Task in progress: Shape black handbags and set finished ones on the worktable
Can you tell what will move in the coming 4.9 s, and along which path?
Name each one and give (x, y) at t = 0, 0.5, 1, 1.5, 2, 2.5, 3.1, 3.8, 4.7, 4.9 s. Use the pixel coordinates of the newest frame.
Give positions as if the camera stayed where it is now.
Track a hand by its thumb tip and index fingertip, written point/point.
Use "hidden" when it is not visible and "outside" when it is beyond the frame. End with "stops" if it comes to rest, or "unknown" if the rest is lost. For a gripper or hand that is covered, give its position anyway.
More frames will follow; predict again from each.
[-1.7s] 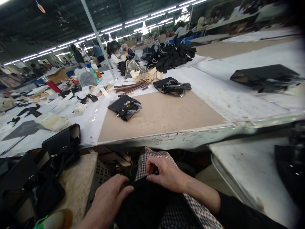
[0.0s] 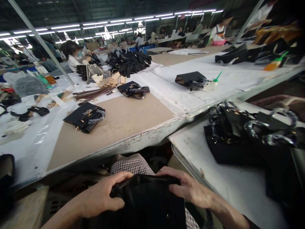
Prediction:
black fabric bag lining: (145, 202) (139, 201) (141, 207) (146, 201) (147, 203) (147, 208) (146, 212) (148, 215) (150, 226) outside
left hand: (122, 204)/(135, 175) (127, 193)/(131, 181) (129, 201)/(132, 190) (131, 184)/(126, 188) (132, 182)/(128, 188) (134, 185)/(128, 192) (128, 196)/(124, 186) (131, 192)/(134, 194) (132, 199)/(135, 202) (134, 200)/(137, 201)
right hand: (170, 190)/(157, 181) (147, 192)/(145, 189) (138, 196)/(141, 194) (155, 186)/(152, 183) (157, 182)/(157, 190) (157, 183)/(164, 194) (141, 193)/(139, 198) (142, 193)/(144, 199) (141, 207)/(146, 213) (136, 216)/(144, 210)

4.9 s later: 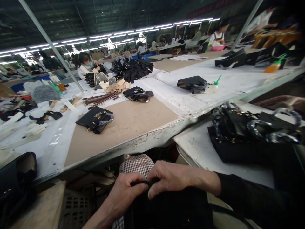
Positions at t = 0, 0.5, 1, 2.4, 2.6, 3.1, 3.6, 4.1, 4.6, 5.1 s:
black fabric bag lining: (164, 209) (157, 201) (155, 197) (158, 219) (157, 218) (159, 210) (158, 214) (157, 206) (156, 216) (157, 207)
left hand: (147, 186)/(150, 188) (123, 205)/(133, 196) (136, 189)/(135, 190) (136, 207)/(138, 205) (137, 207)/(135, 205) (140, 195)/(133, 203) (143, 197)/(140, 197) (139, 197)/(129, 203) (143, 201)/(131, 204) (141, 199)/(133, 202)
right hand: (150, 197)/(157, 194) (156, 183)/(155, 187) (159, 189)/(156, 184) (150, 205)/(156, 209) (150, 202)/(159, 205) (147, 196)/(142, 195) (146, 195)/(144, 199) (174, 197)/(169, 194) (183, 207)/(202, 213) (180, 197)/(193, 204)

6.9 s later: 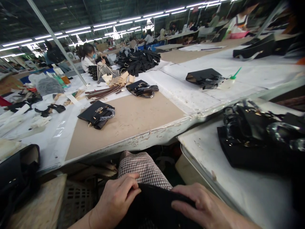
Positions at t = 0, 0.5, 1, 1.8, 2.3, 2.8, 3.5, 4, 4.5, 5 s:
black fabric bag lining: (152, 207) (153, 205) (159, 208) (153, 199) (153, 207) (154, 209) (150, 209) (149, 210) (153, 207) (140, 215)
left hand: (136, 187)/(136, 192) (139, 187)/(138, 193) (138, 193)/(143, 195) (134, 182)/(131, 186) (135, 185)/(132, 190) (140, 187)/(135, 178) (138, 187)/(135, 178) (139, 190)/(136, 185) (134, 188)/(138, 188) (136, 193)/(138, 195)

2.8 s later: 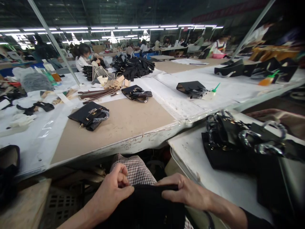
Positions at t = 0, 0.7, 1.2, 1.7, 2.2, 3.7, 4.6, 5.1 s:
black fabric bag lining: (145, 207) (142, 208) (141, 209) (145, 206) (132, 214) (126, 201) (118, 201) (126, 198)
left hand: (133, 187)/(128, 178) (131, 188)/(129, 179) (132, 190)/(129, 186) (127, 188)/(131, 189) (129, 193)/(130, 196) (121, 179)/(125, 178) (90, 210)/(91, 211) unknown
right hand: (164, 195)/(154, 197) (141, 195)/(148, 197) (139, 193)/(149, 195) (160, 195)/(162, 206) (156, 208)/(157, 222) (164, 218)/(148, 192) unknown

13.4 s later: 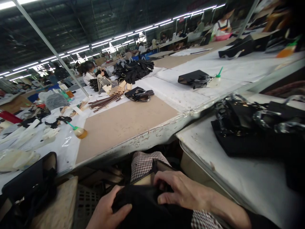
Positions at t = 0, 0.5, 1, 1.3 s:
black fabric bag lining: (145, 209) (155, 207) (146, 209) (142, 214)
black handbag with gold clasp: (150, 179) (143, 183) (133, 190) (136, 184)
right hand: (159, 204)/(157, 190) (170, 177)/(165, 178) (145, 182)/(147, 181) (146, 193)/(149, 191)

